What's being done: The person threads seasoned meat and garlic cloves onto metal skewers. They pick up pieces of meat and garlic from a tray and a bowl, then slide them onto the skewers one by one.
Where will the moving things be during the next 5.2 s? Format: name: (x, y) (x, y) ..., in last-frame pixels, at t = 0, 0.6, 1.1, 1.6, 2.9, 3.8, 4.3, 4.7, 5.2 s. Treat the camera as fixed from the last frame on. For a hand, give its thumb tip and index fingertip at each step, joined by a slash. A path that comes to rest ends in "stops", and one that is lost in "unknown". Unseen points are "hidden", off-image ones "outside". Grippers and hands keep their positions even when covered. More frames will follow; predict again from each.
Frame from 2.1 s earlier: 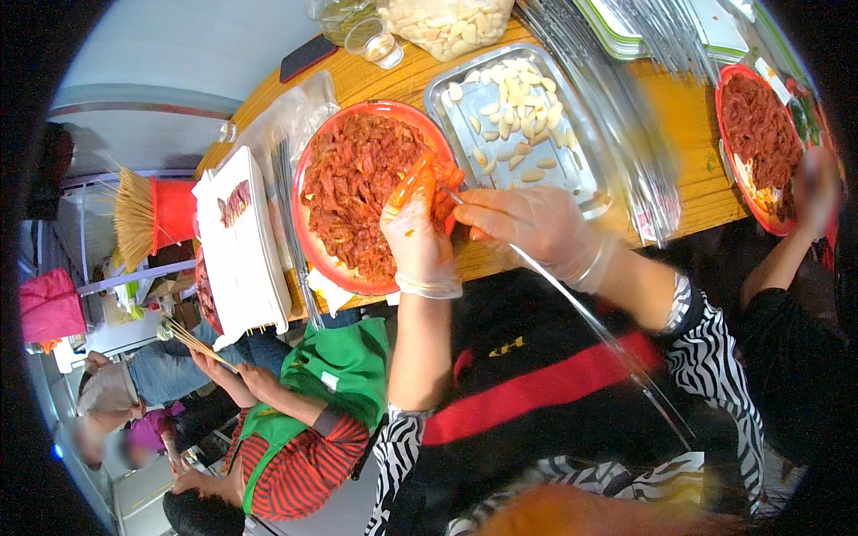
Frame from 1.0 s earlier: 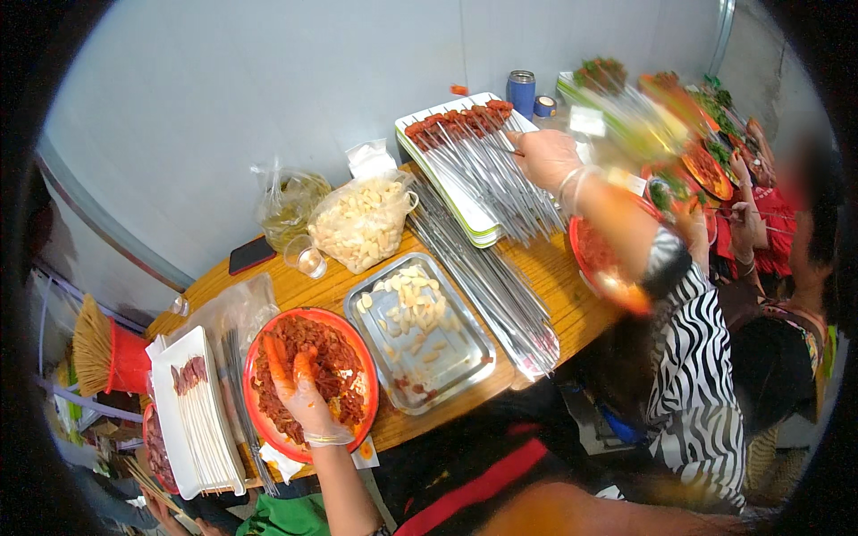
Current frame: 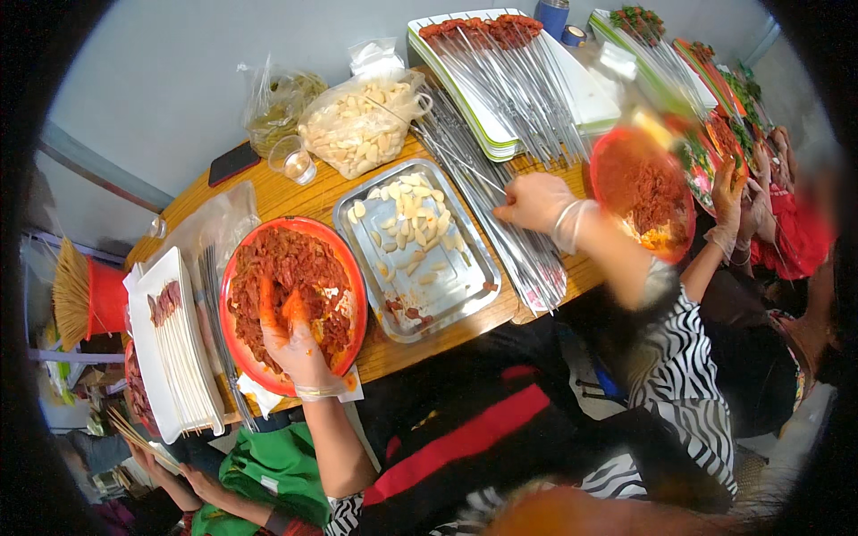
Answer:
pair of metal skewers: (493, 190) (504, 206) (512, 182) (462, 236) (504, 225) (518, 223) (494, 246) (463, 275) (461, 258)
left hand: (298, 305)/(270, 281) (291, 307)/(267, 285) (362, 305)/(347, 287) (347, 318)/(341, 299) (321, 321)/(319, 301) (271, 343)/(267, 326) (311, 335)/(302, 316) (402, 323)/(402, 306) (362, 337)/(367, 331)
right hand: (500, 212)/(518, 208) (506, 217)/(515, 214) (505, 184)/(514, 191) (458, 180)/(459, 185) (495, 234)/(515, 227) (513, 222)/(520, 218) (542, 255)/(549, 253) (440, 273)/(443, 273) (435, 253)/(419, 268)

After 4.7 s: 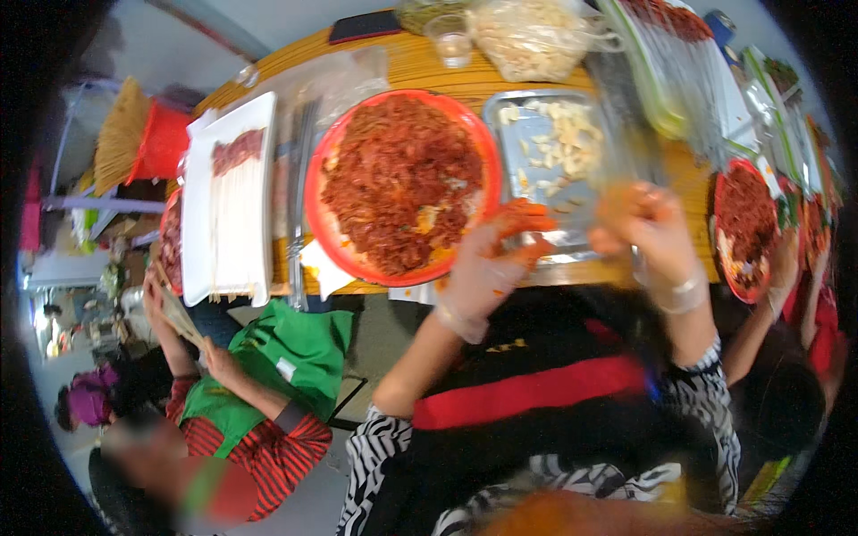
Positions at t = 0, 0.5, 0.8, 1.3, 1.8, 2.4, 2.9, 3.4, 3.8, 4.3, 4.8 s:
pair of metal skewers: (627, 221) (634, 205) (681, 229) (658, 199) (652, 195) (572, 154) (579, 141) (572, 117) (594, 122) stops
piece of seasoned meat: hidden hidden hidden hidden (372, 175) (359, 151) (378, 140) (391, 145) (412, 161) (421, 166) (418, 169)
left hand: (540, 242)/(546, 225) (487, 241)/(495, 236) (414, 198)/(410, 183) (422, 180)/(411, 168) (363, 161)/(370, 153) (353, 140)/(371, 139) (368, 119)/(387, 120) (391, 123)/(415, 120) (421, 158)/(423, 144) (429, 169)/(432, 149) (427, 171)/(428, 150)
right hand: (608, 209)/(608, 211) (616, 188)/(586, 195) (673, 214)/(645, 214) (632, 186)/(624, 198) (634, 178)/(624, 184) (562, 110)/(518, 125) (516, 112)/(492, 138) (533, 80)/(499, 103) (552, 86)/(512, 108) (563, 89)/(524, 112) (561, 90)/(523, 111)

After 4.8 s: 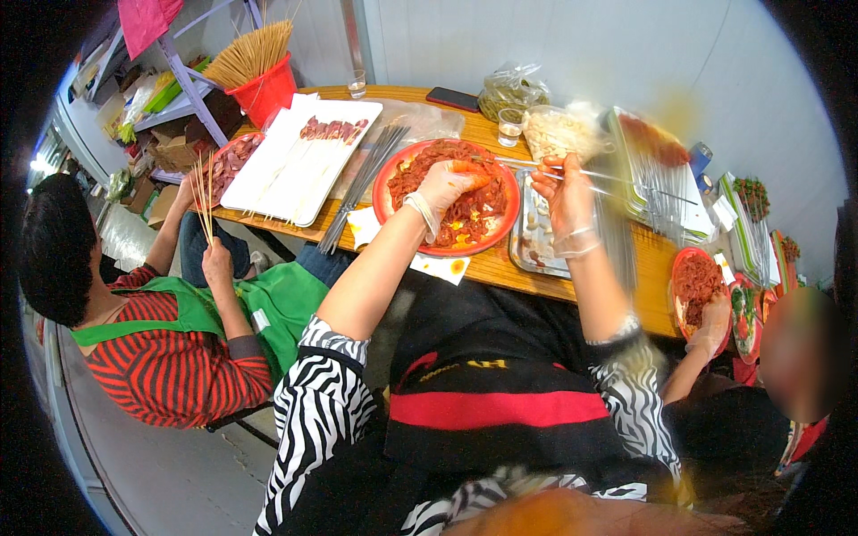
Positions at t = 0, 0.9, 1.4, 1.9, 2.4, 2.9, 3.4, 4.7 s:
pair of metal skewers: (590, 177) (588, 193) (589, 190) (587, 191) (572, 207) (583, 215) (649, 233) (616, 226)
piece of seasoned meat: (479, 177) (480, 181) (482, 182) (481, 196) (470, 198) (472, 207) (479, 210) (528, 229)
left hand: (485, 178)/(488, 169) (481, 173)/(484, 170) (484, 180)/(489, 176) (482, 189)/(488, 189) (469, 181)/(482, 183) (473, 192)/(479, 193) (475, 200)/(481, 198) (530, 225)/(533, 215)
right hand: (573, 153)/(550, 162) (575, 169)/(551, 170) (578, 167)/(555, 169) (581, 170)/(556, 173) (564, 183)/(542, 197) (574, 195)/(551, 213) (609, 224)/(604, 239) (607, 209)/(592, 218)

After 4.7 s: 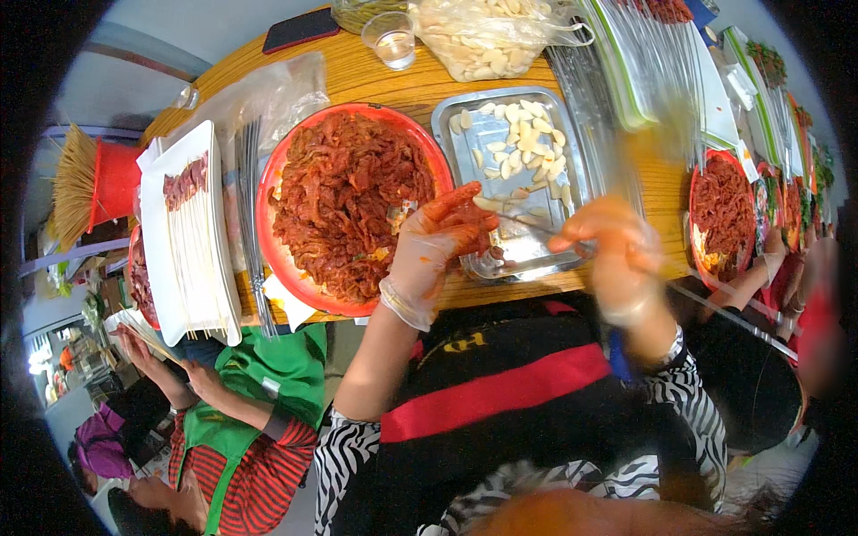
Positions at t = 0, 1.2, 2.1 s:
pair of metal skewers: (619, 261) (626, 203) (606, 187)
left hand: (476, 225)/(477, 189) (484, 233)/(487, 205) (480, 232)/(474, 186)
right hand: (602, 228)/(575, 231) (611, 174)/(576, 196) (607, 148)/(574, 175)

